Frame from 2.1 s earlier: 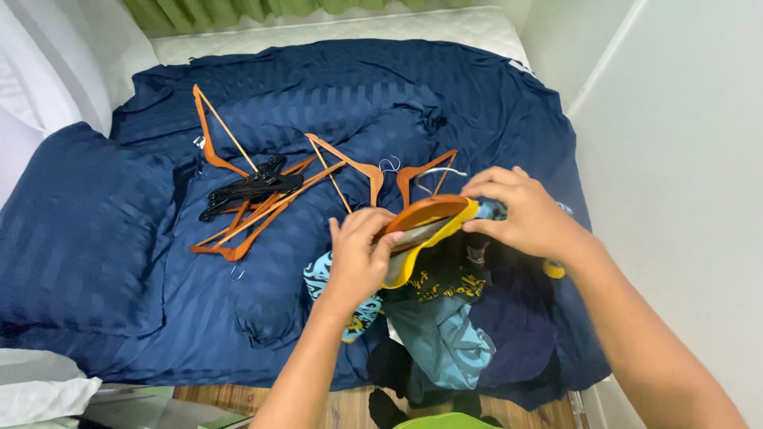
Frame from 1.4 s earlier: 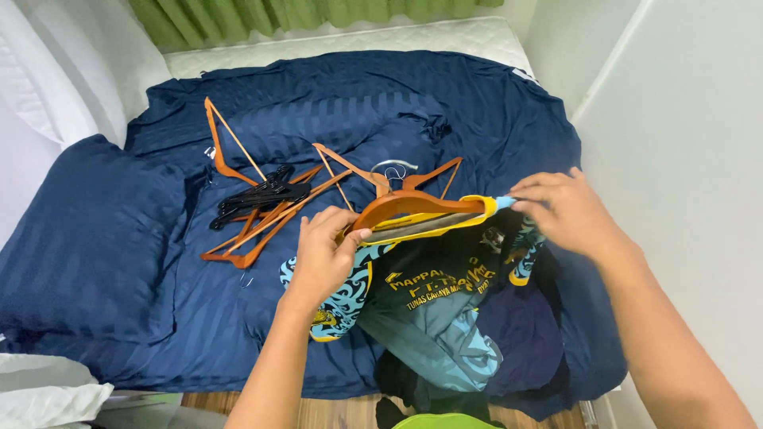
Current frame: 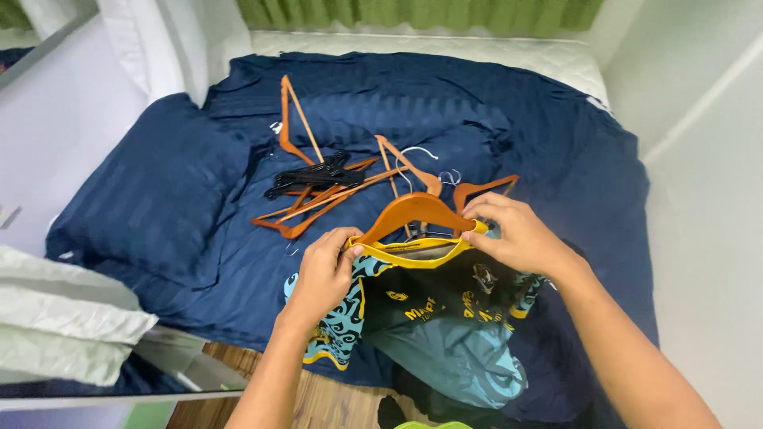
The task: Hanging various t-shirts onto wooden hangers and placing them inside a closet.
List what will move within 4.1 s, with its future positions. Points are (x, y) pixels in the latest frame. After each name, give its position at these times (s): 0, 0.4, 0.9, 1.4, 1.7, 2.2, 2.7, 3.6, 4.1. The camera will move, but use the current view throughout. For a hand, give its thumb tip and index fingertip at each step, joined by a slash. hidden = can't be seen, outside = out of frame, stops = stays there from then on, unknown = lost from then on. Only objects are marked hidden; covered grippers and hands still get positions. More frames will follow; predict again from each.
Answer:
black and teal jersey with yellow collar: (435, 307) (400, 306) (369, 308) (382, 336) (410, 365) outside outside outside outside
wooden hanger: (417, 207) (359, 200) (321, 207) (336, 265) (350, 302) (284, 410) outside outside outside
left hand: (360, 247)/(357, 233) (302, 248)/(302, 231) (250, 274)/(249, 259) (293, 322)/(285, 308) (305, 375)/(294, 363) outside outside outside outside
right hand: (467, 238)/(468, 220) (416, 220)/(414, 202) (377, 217)/(376, 201) (374, 267)/(361, 256) (410, 290)/(399, 273) (353, 377)/(334, 362) outside outside outside

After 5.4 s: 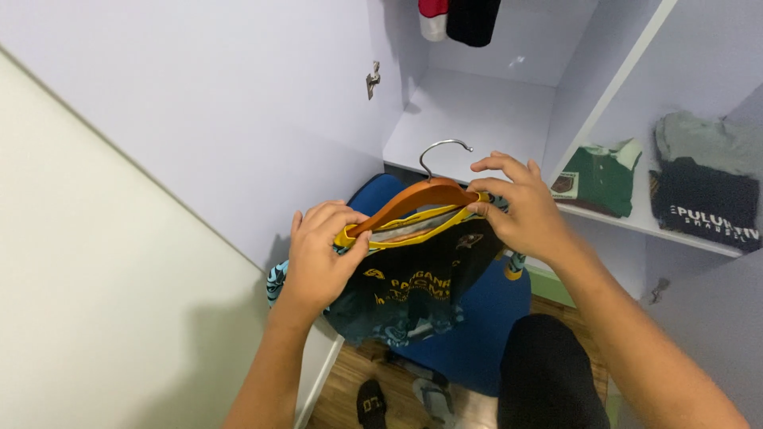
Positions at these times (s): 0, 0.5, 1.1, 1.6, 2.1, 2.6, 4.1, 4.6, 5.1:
black and teal jersey with yellow collar: (411, 280) (391, 196) (361, 130) (388, 99) (426, 110) (450, 96) (460, 101) (474, 69) (482, 47)
wooden hanger: (427, 192) (402, 100) (357, 35) (379, 37) (426, 65) (447, 73) (472, 32) outside outside
left hand: (367, 236)/(363, 224) (361, 149)/(356, 137) (330, 94)/(325, 80) (361, 96)/(357, 90) (408, 118)/(405, 110) (435, 126)/(434, 119) (462, 104)/(452, 85) (480, 68)/(465, 48) (493, 52)/(477, 26)
right hand: (472, 209)/(470, 198) (431, 137)/(431, 119) (395, 74)/(392, 54) (413, 68)/(412, 49) (450, 85)/(451, 68) (474, 89)/(467, 63) (472, 64)/(480, 57) outside outside

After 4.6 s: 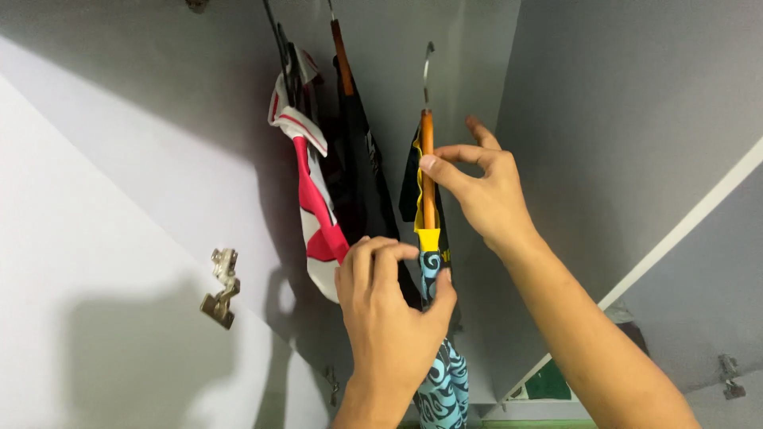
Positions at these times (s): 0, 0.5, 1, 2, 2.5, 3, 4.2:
black and teal jersey with yellow collar: (432, 268) (438, 226) (432, 226) (463, 211) (459, 228) (428, 221) (453, 256)
wooden hanger: (428, 149) (419, 88) (416, 82) (423, 79) stops
black t-shirt: (370, 179) (370, 179) (370, 179) (370, 179) (370, 179) (370, 179) (398, 239)
left hand: (443, 272)/(407, 248) (457, 241)/(418, 207) (451, 228)/(419, 198) (462, 295)/(445, 288) (468, 315)/(454, 307) (460, 318)/(445, 309) (428, 311)/(406, 306)
right hand: (426, 161)/(428, 155) (416, 101)/(410, 106) (413, 93)/(409, 116) (458, 280)/(463, 263) (482, 308)/(486, 288) (470, 363)/(473, 316) (471, 349)/(501, 329)

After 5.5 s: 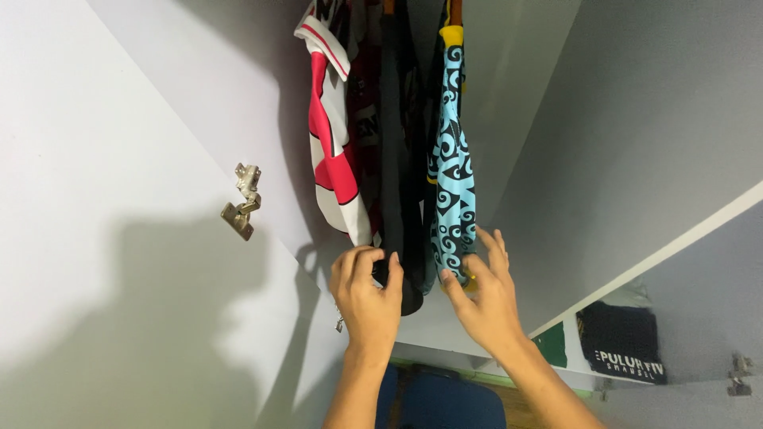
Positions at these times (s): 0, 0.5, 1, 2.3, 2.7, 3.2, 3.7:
black and teal jersey with yellow collar: (453, 173) (484, 179) (484, 179) (466, 219) (441, 207) (381, 207) (372, 220)
wooden hanger: (455, 12) (455, 12) (455, 12) (455, 12) (460, 13) outside outside
black t-shirt: (402, 167) (406, 159) (406, 159) (406, 159) (406, 159) (344, 170) (340, 184)
red and white polo shirt: (334, 149) (334, 149) (334, 149) (334, 149) (336, 107) (289, 107) (293, 107)
left hand: (394, 259)/(381, 255) (436, 250)/(408, 207) (469, 224)/(440, 164) (390, 166)/(386, 122) (374, 167)/(361, 121) (311, 161)/(297, 113) (298, 158)/(274, 111)
right hand: (443, 274)/(455, 271) (481, 264)/(496, 238) (501, 229)/(531, 175) (446, 164)/(470, 127) (423, 157)/(449, 119) (324, 147)/(372, 110) (328, 142)/(362, 128)

